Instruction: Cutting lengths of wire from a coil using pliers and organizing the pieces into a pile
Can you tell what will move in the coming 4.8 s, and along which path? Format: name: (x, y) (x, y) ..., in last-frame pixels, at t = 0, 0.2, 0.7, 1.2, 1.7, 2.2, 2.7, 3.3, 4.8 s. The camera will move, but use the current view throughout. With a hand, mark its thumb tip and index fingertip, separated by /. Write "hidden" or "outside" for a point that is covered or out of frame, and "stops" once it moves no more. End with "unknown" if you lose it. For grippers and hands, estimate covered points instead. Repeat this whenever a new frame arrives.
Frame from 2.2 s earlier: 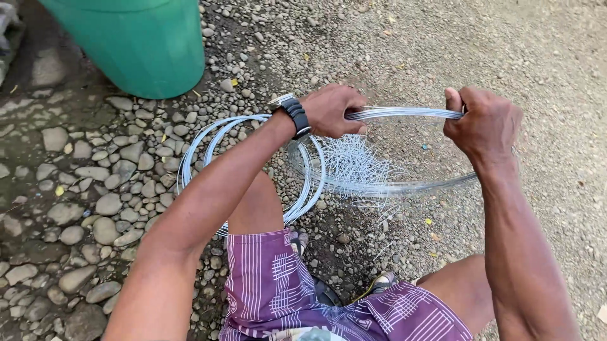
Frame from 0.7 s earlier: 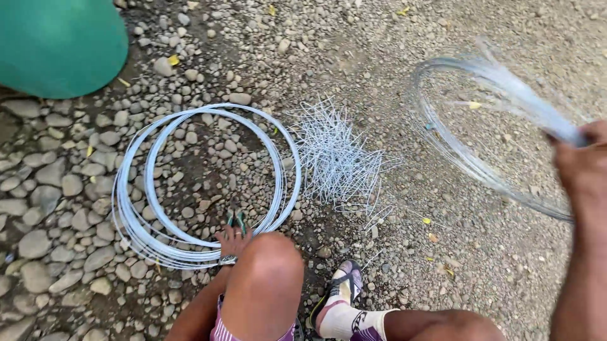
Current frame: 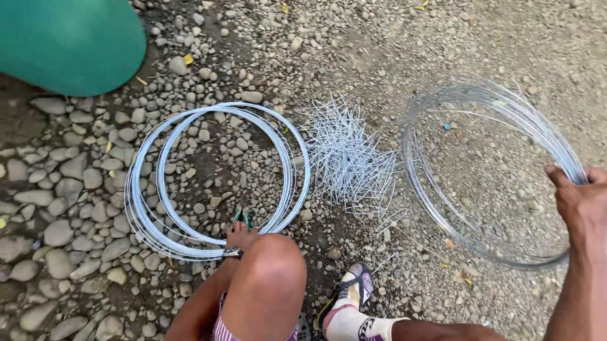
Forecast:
small coil of silver wire: (493, 173) (499, 179) (493, 194) (474, 206) (437, 224) (415, 238) (415, 238) (411, 228) (464, 276)
green-handled pliers: (242, 218) (220, 218) (196, 208) (199, 221) (207, 249) stops
single long strand of wire: hidden hidden hidden hidden hidden hidden hidden outside (528, 202)
left hand: (253, 235)/(249, 230) (216, 235)/(221, 226) (197, 234)/(207, 225) (326, 183)/(326, 179) (417, 215)/(409, 217) (381, 243)/(382, 232) (395, 255)/(375, 237) (374, 228)/(375, 229) (454, 290)/(446, 316)
right hand: (554, 164)/(568, 184) (554, 170)/(558, 174) (530, 199)/(539, 216) (491, 210)/(499, 224) (401, 256)/(415, 248) (408, 241)/(398, 238) (386, 244)/(383, 245) (580, 235)/(568, 235) (407, 287)/(409, 277)

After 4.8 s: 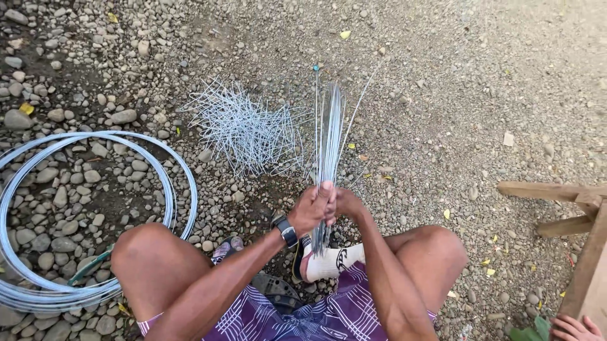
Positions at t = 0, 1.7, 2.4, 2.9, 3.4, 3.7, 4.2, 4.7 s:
small coil of silver wire: (328, 166) hidden hidden (208, 77) (344, 77) (309, 92) (257, 157) (256, 159)
single long strand of wire: (360, 99) (281, 48) outside (323, 84) (363, 22) outside (375, 16) (355, 63)
right hand: (322, 211)/(321, 204) (452, 164)/(458, 156) (443, 226)/(423, 215) (481, 242)/(484, 223) (526, 235)/(519, 209) (526, 204)/(526, 203) (473, 164)/(454, 142) (486, 153)/(470, 124)

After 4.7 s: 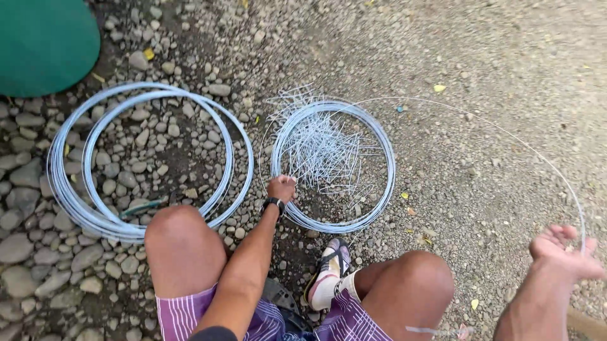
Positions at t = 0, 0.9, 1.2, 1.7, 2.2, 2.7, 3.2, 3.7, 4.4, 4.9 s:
single long strand of wire: (493, 128) (456, 137) (401, 163) (421, 168) (437, 146) (453, 169) (426, 146) (479, 262) (446, 144) (437, 143)
left hand: (293, 181)/(294, 183) (352, 259)/(366, 251) (347, 207)/(362, 205) (337, 154)/(355, 151) (384, 153)/(393, 142) (377, 170)/(384, 133) (368, 178)/(357, 166) (346, 173)/(341, 176) (335, 209)/(344, 216) (345, 204)/(336, 191)
right hand: outside/(597, 236) (520, 228)/(492, 210) (446, 187)/(433, 170) (382, 200)/(376, 191) (402, 188)/(398, 176) (400, 187)/(396, 177) (368, 188)/(373, 192) (361, 189)/(359, 190) (371, 213)/(359, 209) (365, 202)/(354, 196)

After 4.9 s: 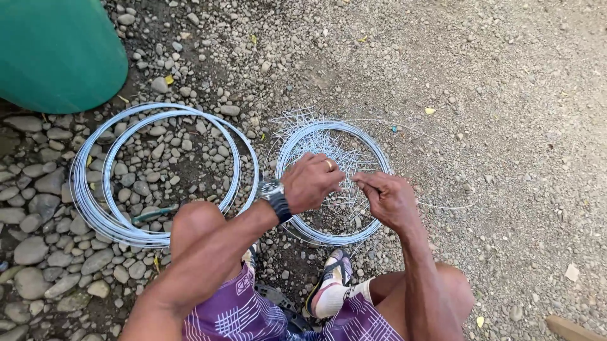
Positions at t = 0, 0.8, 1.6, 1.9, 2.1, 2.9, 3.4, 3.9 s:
single long strand of wire: (417, 131) (434, 227) (439, 192) (442, 198) (421, 137) (422, 163) (447, 168) (437, 144)
left hand: (343, 188)/(335, 178) (340, 167)/(338, 175) (328, 190)/(332, 199) (327, 194)/(336, 203) (323, 176)/(333, 182) (357, 156)/(366, 158) (362, 157)/(374, 159) (349, 166)/(356, 172)
right hand: (360, 183)/(351, 178) (368, 178)/(360, 176) (375, 207)/(368, 206) (371, 213)/(365, 215) (392, 210)/(385, 207) (404, 200)/(400, 195) (392, 200)/(389, 195) (380, 227)/(382, 238)

